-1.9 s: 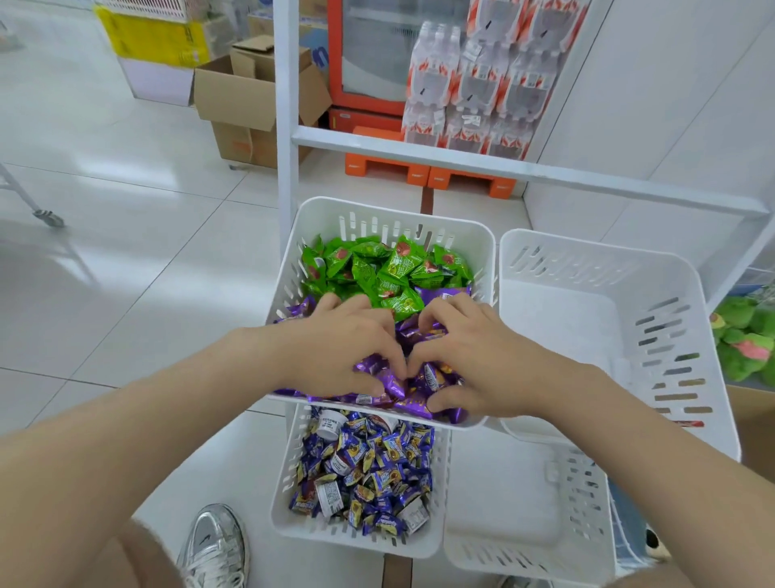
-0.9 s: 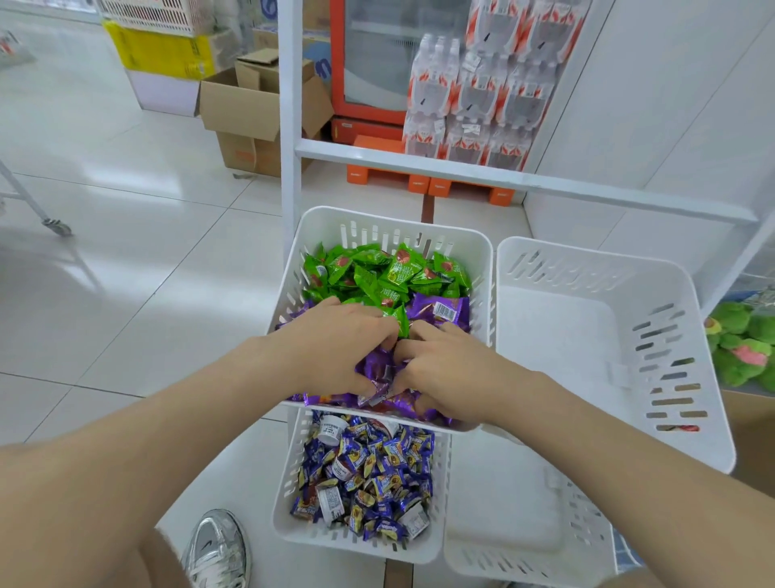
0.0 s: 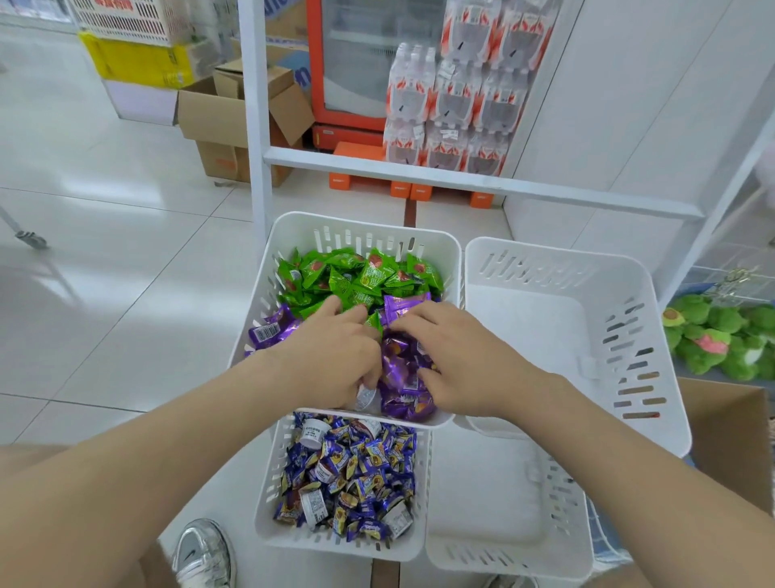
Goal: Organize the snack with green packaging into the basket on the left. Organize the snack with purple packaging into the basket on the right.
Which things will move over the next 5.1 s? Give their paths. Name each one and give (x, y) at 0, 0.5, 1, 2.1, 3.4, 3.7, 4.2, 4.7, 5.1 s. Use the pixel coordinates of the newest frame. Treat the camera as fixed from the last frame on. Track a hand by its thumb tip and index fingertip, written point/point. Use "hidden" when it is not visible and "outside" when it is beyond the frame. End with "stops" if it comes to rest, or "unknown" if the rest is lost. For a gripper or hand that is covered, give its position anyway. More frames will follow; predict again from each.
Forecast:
small jelly cup: (364, 396) (371, 356) (352, 378) (337, 517) stops
handful of purple snack packets: hidden hidden hidden (388, 381) (510, 382) (500, 417) (500, 417) hidden hidden
purple snack packet: hidden hidden hidden hidden (437, 316) (530, 357) hidden hidden hidden
handful of purple snack packets: hidden hidden hidden hidden hidden hidden hidden (395, 324) (380, 329)
left hand: (363, 379)/(377, 383) (356, 344)/(355, 344) (296, 384)/(320, 371) (310, 385)/(327, 362) (448, 319)/(445, 308) (545, 369)/(534, 354) (368, 339)/(340, 344) (363, 356)/(373, 334) (329, 310)/(344, 304)
right hand: (427, 372)/(397, 339) (357, 376)/(370, 352) (347, 359)/(361, 358) (385, 397)/(384, 350) (496, 370)/(499, 359) (581, 330)/(556, 330) (462, 346)/(445, 346) (423, 378)/(409, 348) (370, 362)/(396, 304)

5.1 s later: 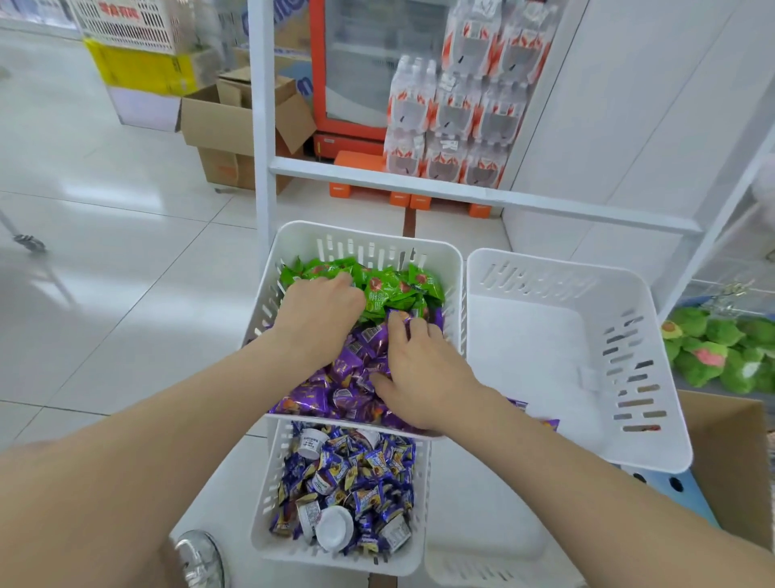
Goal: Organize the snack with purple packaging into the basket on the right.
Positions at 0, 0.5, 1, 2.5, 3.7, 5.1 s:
handful of purple snack packets: (383, 339) (388, 330) (379, 358) (508, 404) (508, 404) hidden
handful of purple snack packets: hidden hidden hidden hidden (375, 370) (489, 370)
left hand: (331, 319)/(346, 313) (366, 327)/(382, 300) (356, 340)/(369, 325) (381, 380)/(381, 390) (337, 375)/(362, 359) (375, 342)/(435, 317)
right hand: (371, 372)/(398, 313) (363, 385)/(379, 346) (362, 388)/(366, 350) (491, 343)/(468, 337) (370, 406)/(330, 384) (509, 350)/(492, 326)

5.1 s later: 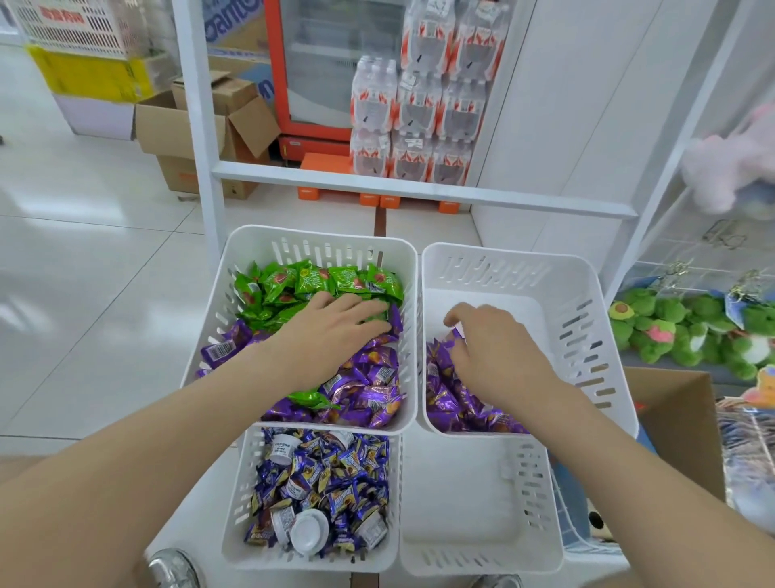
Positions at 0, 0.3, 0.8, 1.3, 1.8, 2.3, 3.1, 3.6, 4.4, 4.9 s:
handful of purple snack packets: (446, 361) (448, 410) (448, 410) hidden hidden hidden hidden hidden hidden hidden
handful of purple snack packets: hidden hidden (359, 330) (346, 371) (339, 372) (402, 298) (504, 385) (504, 385) hidden hidden
purple snack packet: hidden hidden hidden hidden hidden (330, 344) (474, 334) hidden hidden hidden
left hand: (334, 342)/(392, 313) (337, 335)/(369, 309) (308, 349)/(346, 333) (326, 366)/(332, 352) (314, 367)/(308, 344) (325, 347)/(347, 334) (478, 335)/(478, 328) (410, 313)/(396, 332) (325, 412)/(324, 371) (316, 375)/(314, 326)
right hand: (464, 340)/(447, 318) (405, 331)/(395, 319) (368, 367)/(359, 343) (361, 395)/(358, 369) (335, 394)/(340, 363) (392, 283)/(421, 301) (518, 334)/(503, 324) (467, 321)/(444, 325) (337, 417)/(354, 348) (334, 416)/(330, 373)

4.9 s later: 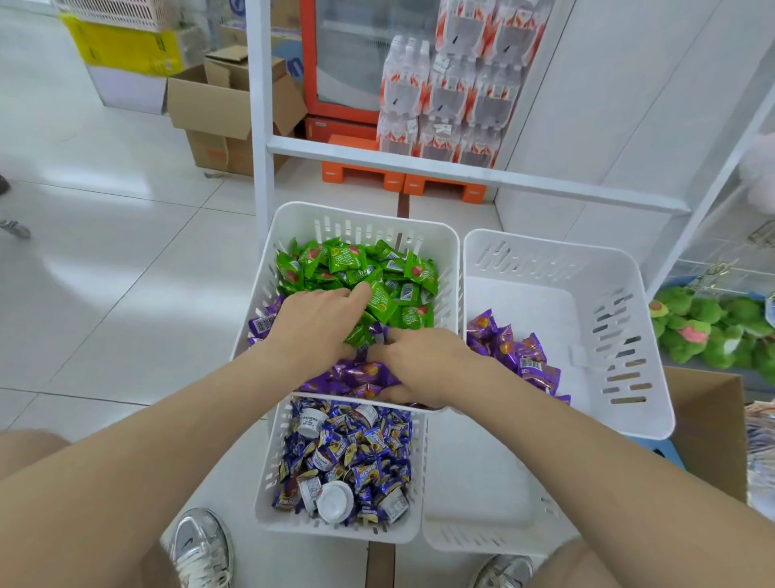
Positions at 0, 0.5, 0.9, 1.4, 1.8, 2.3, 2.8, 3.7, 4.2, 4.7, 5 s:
handful of purple snack packets: (383, 358) (396, 360) (488, 303) (483, 369) hidden hidden hidden hidden hidden hidden hidden
handful of purple snack packets: hidden hidden hidden hidden (393, 379) (387, 383) (378, 388) (466, 323) (486, 350) hidden hidden
left hand: (355, 352)/(356, 304) (362, 338)/(368, 317) (381, 363)/(392, 342) (375, 349)/(379, 335) (354, 364)/(369, 359) (340, 357)/(375, 364) (362, 392)/(360, 370) (393, 389)/(351, 386) (376, 375)/(370, 372) (417, 367)/(389, 380) (429, 387)/(418, 385)
right hand: (372, 392)/(367, 351) (380, 351)/(377, 349) (512, 299)/(514, 306) (497, 317)/(481, 312) (394, 383)/(410, 367) (402, 386)/(384, 366) (379, 387)/(382, 393) (474, 291)/(502, 330) (488, 311)/(478, 313) (453, 334)/(436, 339) (467, 326)/(452, 331)

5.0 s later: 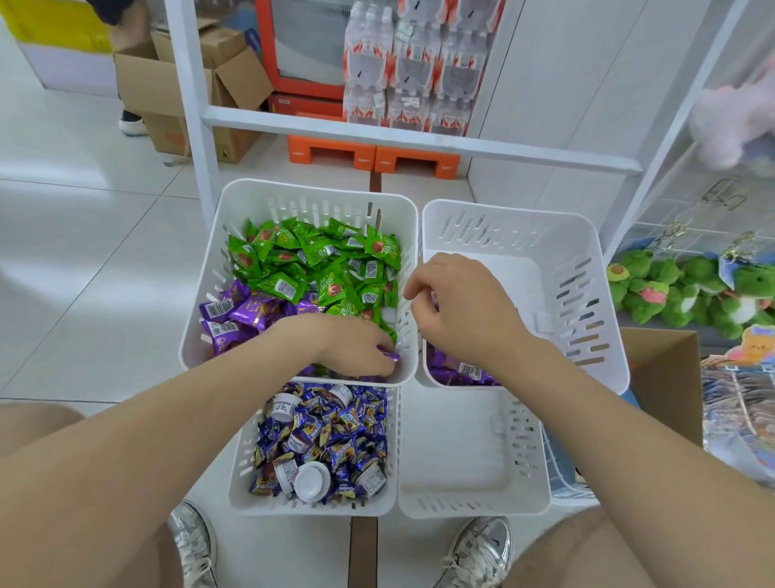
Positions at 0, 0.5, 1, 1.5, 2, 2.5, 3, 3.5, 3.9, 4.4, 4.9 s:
handful of purple snack packets: (387, 356) (375, 370) (345, 361) (346, 362) (423, 270) (480, 312) hidden hidden hidden hidden hidden
purple snack packet: hidden hidden hidden (321, 319) (351, 305) (461, 300) hidden hidden hidden hidden hidden
handful of purple snack packets: hidden hidden hidden hidden hidden hidden hidden (312, 334) (311, 335) (294, 338) (311, 335)
left hand: (392, 362)/(384, 361) (340, 366)/(366, 362) (313, 341)/(328, 333) (326, 361)/(318, 324) (350, 321)/(356, 302) (465, 303)/(470, 275) (274, 334)/(268, 305) (256, 359)/(290, 335) (254, 325)/(275, 290) (240, 348)/(262, 294) (267, 321)/(304, 309)
right hand: (425, 298)/(411, 304) (402, 321)/(378, 325) (352, 367)/(338, 349) (346, 371)/(332, 370) (427, 268)/(415, 256) (511, 278)/(488, 267) (336, 334)/(352, 312) (346, 344)/(346, 342) (314, 372)/(310, 316) (281, 367)/(284, 328) (307, 351)/(305, 330)

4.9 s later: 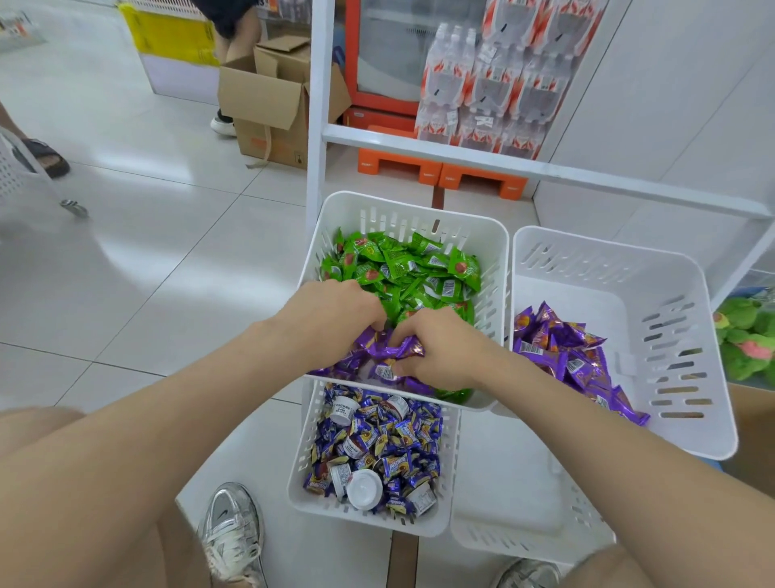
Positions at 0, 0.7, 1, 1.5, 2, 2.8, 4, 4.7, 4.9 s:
handful of purple snack packets: (397, 348) (457, 303) (531, 297) (607, 358) hidden hidden hidden hidden hidden
handful of purple snack packets: (361, 343) (367, 295) (388, 307) (545, 304) (589, 330) (589, 330) hidden hidden hidden
handful of purple snack packets: hidden hidden hidden hidden hidden (414, 340) (462, 299) outside outside
handful of purple snack packets: hidden hidden hidden hidden hidden (372, 344) (376, 311) (584, 339) (558, 340)
left hand: (356, 329)/(390, 321) (381, 298)/(390, 275) (407, 306)/(406, 278) (572, 316)/(595, 292) (464, 308)/(448, 313) (361, 368)/(360, 328) (377, 321)/(379, 307) (577, 348)/(594, 314) (561, 305)/(564, 300)
right hand: (388, 362)/(386, 341) (454, 285)/(447, 291) (529, 278)/(528, 280) (597, 320)/(601, 296) (525, 336)/(501, 324) (403, 365)/(395, 337) (454, 291)/(443, 295) (642, 303)/(624, 281) (626, 307)/(591, 311)

